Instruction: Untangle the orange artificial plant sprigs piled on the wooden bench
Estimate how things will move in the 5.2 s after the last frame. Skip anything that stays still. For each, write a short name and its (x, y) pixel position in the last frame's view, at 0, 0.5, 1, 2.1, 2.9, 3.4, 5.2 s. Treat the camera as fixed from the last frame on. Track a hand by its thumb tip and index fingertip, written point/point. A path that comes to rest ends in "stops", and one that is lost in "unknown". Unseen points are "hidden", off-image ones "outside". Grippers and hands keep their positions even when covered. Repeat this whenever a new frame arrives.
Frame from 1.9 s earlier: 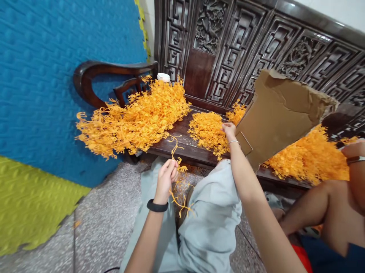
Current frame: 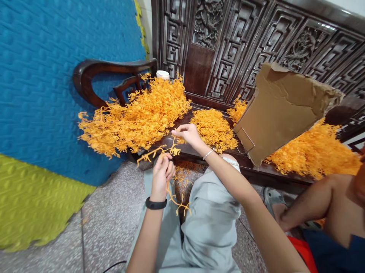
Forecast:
right hand: (170, 132)/(175, 137) (172, 129)/(175, 133) (186, 115)/(186, 120) (226, 123)/(227, 123) (184, 154)/(175, 141) (174, 146)/(174, 147) (231, 125)/(231, 124)

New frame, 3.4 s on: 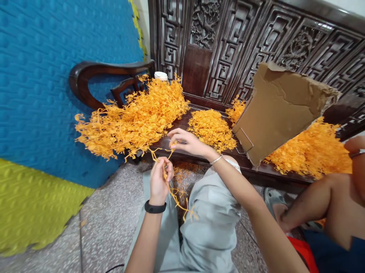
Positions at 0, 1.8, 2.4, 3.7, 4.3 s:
orange branched plastic plant sprig: (166, 174) (168, 174) (168, 177) (174, 176) (170, 180)
left hand: (165, 159)/(168, 162) (167, 157)/(167, 166) (170, 160)/(169, 170) (178, 160)/(176, 170) (174, 163)/(171, 174)
right hand: (171, 147)/(171, 148) (230, 125)/(229, 124) (210, 122)/(208, 124) (186, 132)/(189, 134) (218, 108)/(216, 110)

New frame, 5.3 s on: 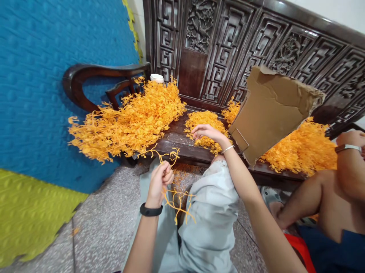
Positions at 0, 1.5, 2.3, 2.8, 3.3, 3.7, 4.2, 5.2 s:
orange branched plastic plant sprig: (166, 179) (159, 179) (151, 176) (152, 177) (149, 178) (148, 179) (150, 177) (155, 169)
left hand: (169, 162)/(167, 173) (154, 165)/(168, 163) (145, 161)/(157, 167) (148, 160)/(155, 167) unknown
right hand: (196, 135)/(193, 135) (152, 166)/(149, 143) (153, 164)/(151, 162) (155, 169)/(163, 171) (149, 181)/(145, 179) (152, 178)/(159, 180) (158, 164)/(163, 167) (160, 144)/(169, 150)

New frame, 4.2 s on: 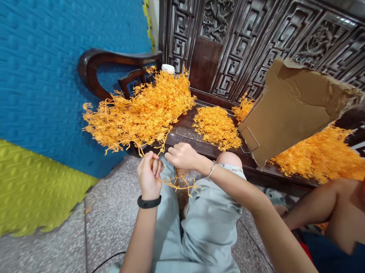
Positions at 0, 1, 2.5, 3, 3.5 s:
orange branched plastic plant sprig: (160, 168) (165, 161) (181, 168) (158, 180) (181, 169)
left hand: (154, 152)/(158, 160) (166, 155)/(169, 166) (184, 158)/(180, 174) (141, 153)/(149, 151) (181, 163)/(186, 158)
right hand: (167, 156)/(172, 160) (170, 136)/(178, 143) (207, 111)/(206, 115) unknown

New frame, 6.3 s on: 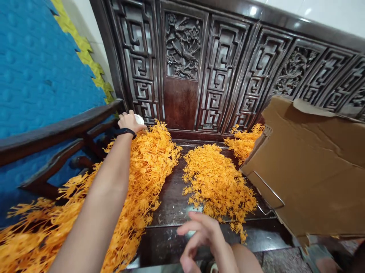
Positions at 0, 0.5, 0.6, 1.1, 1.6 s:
clear bottle with white lid: (137, 124) (107, 86) (69, 69) hidden hidden
left hand: (152, 123)/(132, 116) (129, 79)/(100, 59) (120, 75)/(78, 39) unknown
right hand: (185, 260)/(192, 212) (190, 200)/(192, 181) (188, 197)/(194, 176) unknown

